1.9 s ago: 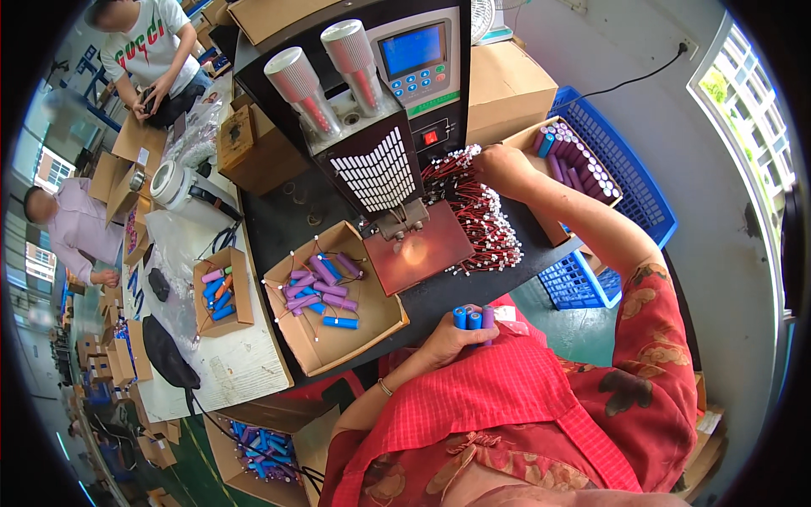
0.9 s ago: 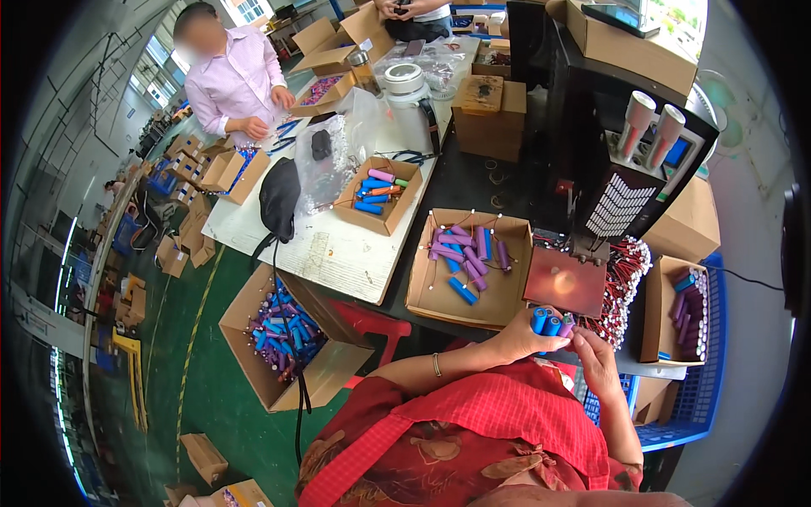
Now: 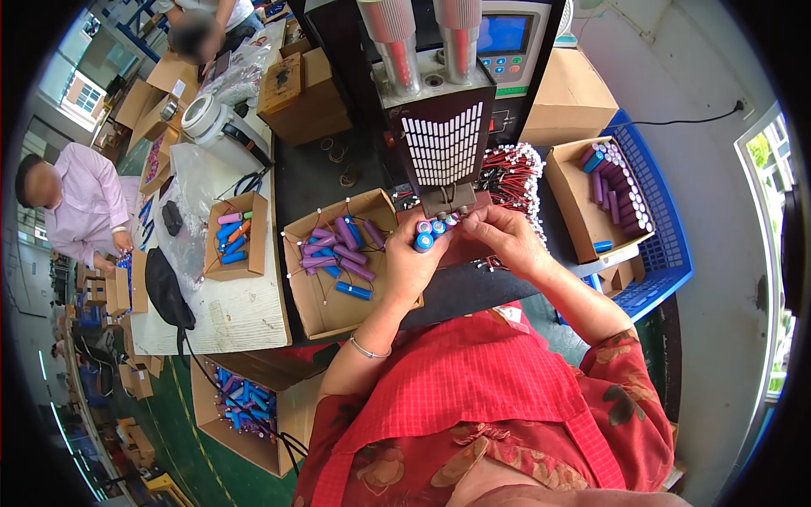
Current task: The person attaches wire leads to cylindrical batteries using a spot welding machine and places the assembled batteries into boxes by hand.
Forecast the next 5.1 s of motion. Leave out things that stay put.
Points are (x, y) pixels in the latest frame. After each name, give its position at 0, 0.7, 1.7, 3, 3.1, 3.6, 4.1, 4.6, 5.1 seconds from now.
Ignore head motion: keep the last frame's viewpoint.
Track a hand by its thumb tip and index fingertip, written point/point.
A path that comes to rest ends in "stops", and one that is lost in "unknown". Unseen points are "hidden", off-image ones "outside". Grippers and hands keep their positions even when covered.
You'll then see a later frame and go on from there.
purple battery: (451, 222) (445, 227) (438, 252) (426, 226) (364, 228) (355, 225) stops
blue battery: (438, 228) (410, 235) (417, 240) (414, 229) (345, 231) (400, 246) (446, 251) (448, 226) (451, 218)
purple battery: (423, 228) (399, 243) (402, 244) (401, 236) (336, 241) (387, 253) (430, 253) (437, 237) (440, 228)
blue battery: (423, 242) (396, 256) (392, 253) (397, 251) (331, 257) (374, 260) (418, 260) (424, 246) (428, 237)
red and black wire lead: (471, 228) (477, 239) (472, 253) (458, 223) hidden hidden hidden hidden hidden
red and black wire lead: hidden hidden hidden hidden hidden (516, 176) (496, 277) (472, 239) (470, 233)
left hand: (448, 235)/(438, 223) (431, 237)/(422, 226) (435, 245)/(428, 229) (427, 232)/(413, 223) (365, 231)/(351, 220) (396, 242)/(396, 222) (465, 259)/(454, 236) (453, 240)/(443, 220) (448, 234)/(444, 218)
right hand: (470, 222)/(465, 228) (466, 225)/(464, 229) (480, 259)/(482, 254) (489, 229)/(481, 215) (527, 195)/(525, 186) (521, 182)/(526, 178) (512, 288)/(517, 282) (474, 240)/(477, 244) (464, 223)/(463, 229)

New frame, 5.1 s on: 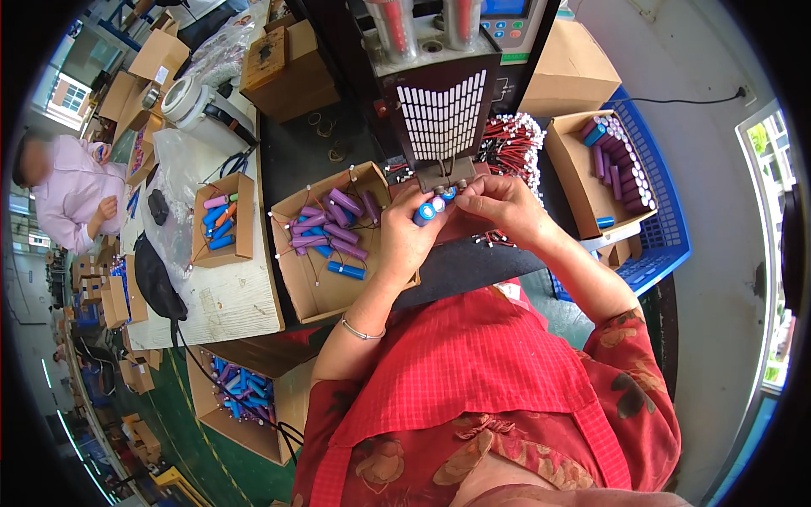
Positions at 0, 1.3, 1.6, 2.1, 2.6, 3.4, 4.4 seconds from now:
blue battery: (447, 194) (437, 202) (447, 199) (407, 195) (352, 218) stops
purple battery: (436, 204) (426, 211) (438, 208) (401, 205) (393, 231) (454, 214) (458, 221)
blue battery: (423, 214) (413, 223) (426, 222) (390, 220) (379, 241) (438, 222) (442, 237)
red and black wire lead: (469, 209) (458, 225) (465, 211) (439, 197) hidden hidden hidden
red and black wire lead: hidden hidden hidden hidden (519, 139) hidden (524, 202)
left hand: (445, 211)/(440, 194) (441, 215)/(436, 201) (444, 212)/(437, 196) (411, 209)/(401, 191) (406, 234)/(402, 214) (472, 224)/(462, 207) (473, 231)/(463, 206)
right hand: (462, 199)/(461, 205) (469, 233)/(471, 222) (467, 200)/(470, 204) (480, 198)/(479, 189) (527, 144)/(531, 143) (521, 253)/(518, 253) (528, 204)/(525, 209)

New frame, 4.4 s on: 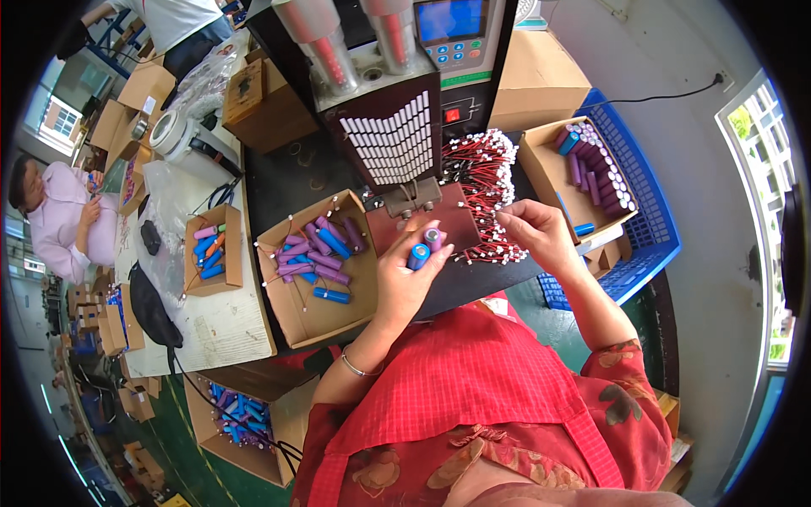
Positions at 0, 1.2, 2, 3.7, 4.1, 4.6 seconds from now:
purple battery: (432, 240) (408, 230) (420, 217) hidden hidden hidden
blue battery: (418, 256) (397, 246) (404, 235) (415, 222) (420, 218) (416, 244)
red and black wire lead: (497, 215) (441, 239) (439, 223) hidden hidden hidden
red and black wire lead: hidden hidden hidden (435, 215) (441, 212) (455, 251)
left hand: (447, 248)/(437, 225) (420, 241)/(411, 229) (417, 228)/(411, 221) (421, 226)/(419, 211) (425, 226)/(420, 206) (416, 258)/(411, 241)
right hand: (500, 217)/(498, 223) (459, 248)/(452, 255) (440, 224)/(440, 218) (439, 207)/(440, 207) (448, 203)/(448, 202) (458, 241)/(458, 233)

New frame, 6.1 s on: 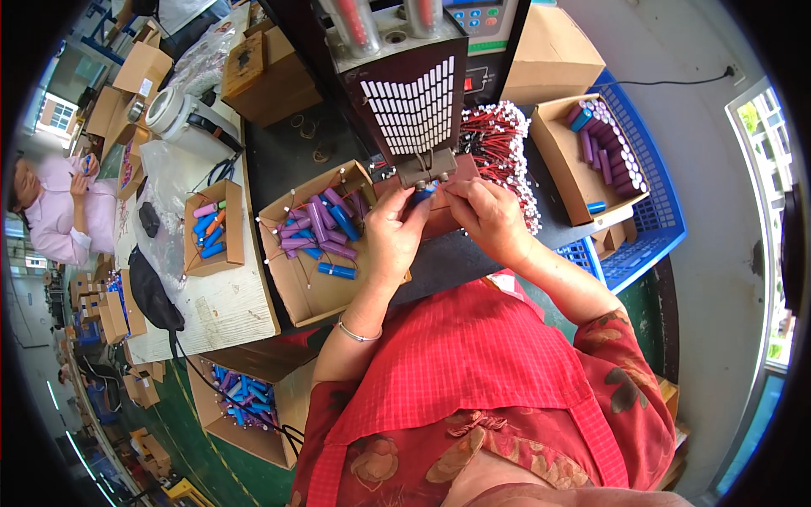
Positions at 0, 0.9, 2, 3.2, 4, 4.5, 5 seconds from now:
blue battery: (423, 194) (347, 190) stops
blue battery: hidden hidden (512, 300) (437, 225) (428, 190) (419, 232) (426, 207)
purple battery: hidden hidden (502, 278) (418, 222) (416, 199) (400, 226) (410, 211)
purple battery: hidden hidden (487, 276) (402, 229) (399, 206) (389, 235) (395, 218)
purple battery: hidden hidden hidden (398, 242) (397, 222) (377, 242) (388, 230)
red and black wire lead: hidden hidden hidden (456, 226) (450, 199) (444, 235) (452, 213)
left hand: (430, 201)/(424, 186) (462, 248)/(467, 241) (517, 296)/(520, 288) (441, 228)/(430, 209) (425, 205)/(415, 195) (408, 222)/(410, 208) (426, 216)/(417, 197)
right hand: (454, 201)/(456, 192) (576, 119)/(574, 110) (538, 190)/(537, 191) (461, 228)/(461, 220) (443, 199)/(442, 202) (455, 269)/(445, 215) (464, 218)/(461, 208)

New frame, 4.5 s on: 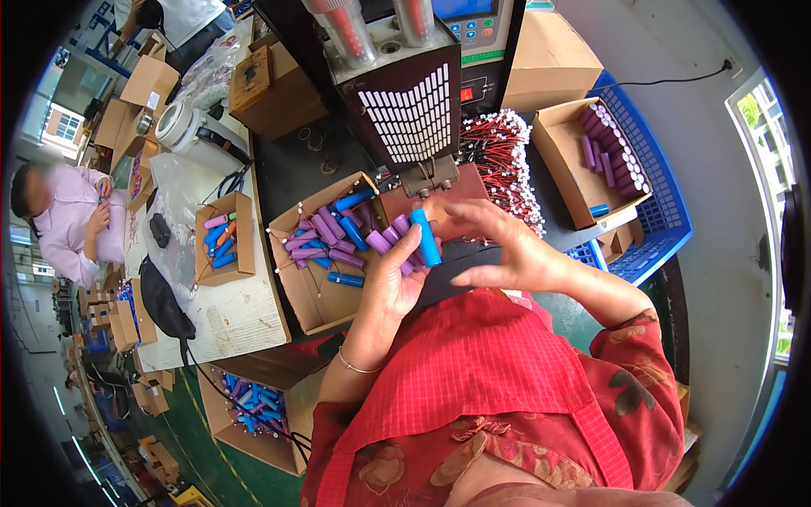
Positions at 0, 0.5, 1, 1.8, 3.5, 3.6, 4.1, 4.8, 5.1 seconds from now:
blue battery: (424, 238) (431, 214) (438, 197) (312, 230) stops
purple battery: (407, 233) (415, 218) (426, 205) (384, 235) (436, 199) (434, 201) (426, 217) (430, 199) (358, 206)
purple battery: (395, 242) (402, 225) (413, 214) (371, 245) (428, 213) (427, 215) (406, 226) (420, 208) (345, 217)
purple battery: (384, 248) (394, 237) (407, 229) (356, 254) (419, 224) (419, 226) (390, 232) (406, 222) (338, 234)
red and black wire lead: (450, 241) (457, 219) (455, 198) hidden hidden hidden hidden hidden hidden
red and black wire lead: hidden hidden hidden (512, 134) (461, 211) (460, 219) (463, 224) (446, 197) hidden
left hand: (414, 228)/(416, 215) (432, 223)/(422, 204) (435, 211)/(425, 200) (377, 231)/(378, 209) (437, 216)/(429, 200) (437, 217)/(429, 201) (432, 236)/(422, 218) (423, 213)/(419, 204) (356, 220)/(337, 199)
right hand: (461, 274)/(450, 221) (468, 223)/(466, 214) (460, 211)/(455, 198) (511, 148)/(521, 148) (467, 200)/(458, 208) (472, 199)/(460, 209) (473, 218)/(468, 228) (444, 195)/(447, 216) (497, 163)/(493, 152)

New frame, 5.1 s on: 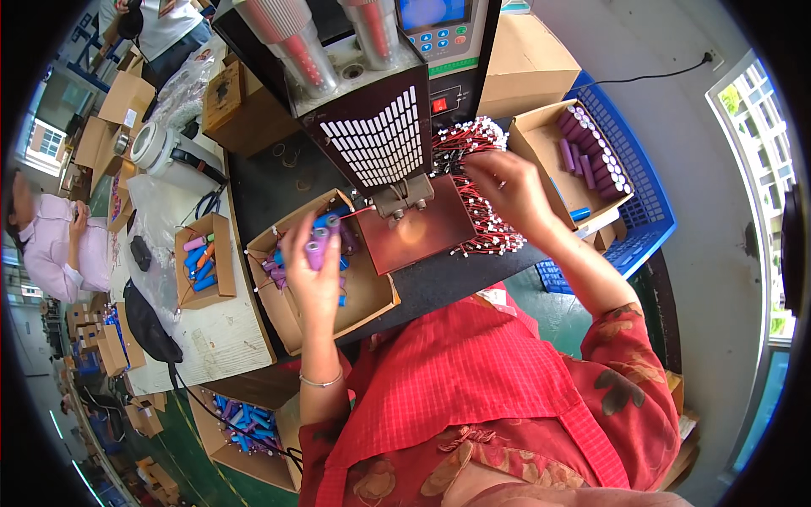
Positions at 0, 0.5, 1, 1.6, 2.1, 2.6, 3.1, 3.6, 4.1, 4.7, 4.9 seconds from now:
purple battery: (332, 224) (311, 231) stops
purple battery: (321, 236) (363, 254) (410, 245) (413, 213) (406, 217) (405, 224) (409, 208) (320, 231) (327, 261) stops
purple battery: (314, 253) (349, 266) (393, 254) (398, 227) (395, 235) (383, 239) (392, 224) (294, 253) (406, 245) (407, 229) (409, 219)
red and black wire lead: hidden (507, 158) (465, 264) (435, 219) (448, 237) (438, 228) (427, 209) hidden hidden hidden hidden
red and black wire lead: hidden hidden hidden hidden hidden hidden hidden (480, 142) (517, 234) (442, 226) (434, 223)
left hand: (332, 238)/(312, 217) (381, 260)/(374, 236) (431, 249)/(421, 232) (414, 228)/(411, 210) (414, 228)/(405, 214) (412, 239)/(399, 218) (408, 219)/(403, 205) (314, 244)/(297, 224) (424, 246)/(416, 220) (423, 232)/(414, 212) (420, 226)/(413, 209)
right hand: (473, 172)/(469, 161) (521, 172)/(526, 170) (476, 282)/(473, 262) (431, 218)/(431, 224) (447, 201)/(429, 226) (442, 230)/(437, 231) (434, 220)/(430, 210) (477, 147)/(487, 144) (523, 239)/(526, 244) (446, 228)/(445, 232) (432, 218)/(430, 222)

